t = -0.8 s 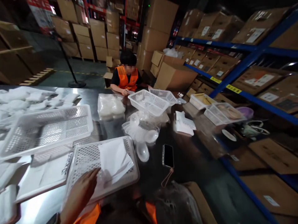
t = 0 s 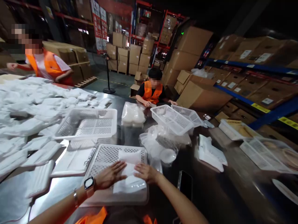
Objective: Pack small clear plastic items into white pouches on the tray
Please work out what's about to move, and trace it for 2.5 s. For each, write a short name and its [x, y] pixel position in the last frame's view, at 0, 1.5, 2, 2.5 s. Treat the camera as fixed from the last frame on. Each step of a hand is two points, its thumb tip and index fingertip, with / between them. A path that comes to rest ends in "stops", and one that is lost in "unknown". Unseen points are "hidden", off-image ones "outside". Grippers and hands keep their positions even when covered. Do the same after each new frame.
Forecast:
white pouch: [129, 171] [133, 163] [80, 125] hidden
left hand: [118, 176]/[129, 177] [126, 163]/[129, 154] [92, 141]/[98, 141] unknown
right hand: [140, 178]/[134, 176] [135, 164]/[136, 153] [150, 157]/[149, 150] [153, 174]/[154, 171]

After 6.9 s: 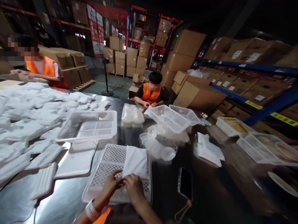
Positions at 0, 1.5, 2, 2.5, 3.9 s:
white pouch: [136, 163] [133, 167] [134, 172] [133, 173] [136, 162]
left hand: [125, 178]/[122, 173] [121, 168]/[124, 164] [138, 165]/[144, 157] [121, 173]/[134, 172] [126, 159]/[125, 165]
right hand: [126, 182]/[122, 181] [182, 203]/[177, 200] unknown

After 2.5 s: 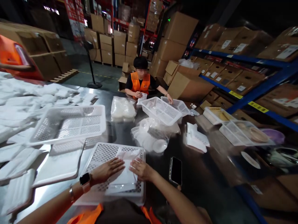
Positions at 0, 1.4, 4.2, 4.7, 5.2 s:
white pouch: [126, 168] [128, 158] [125, 156] stops
left hand: [113, 170]/[126, 168] [117, 156]/[116, 162] unknown
right hand: [135, 177]/[128, 169] [138, 155]/[136, 162] [139, 170]/[132, 164] [135, 168]/[129, 165] [143, 170]/[136, 166]

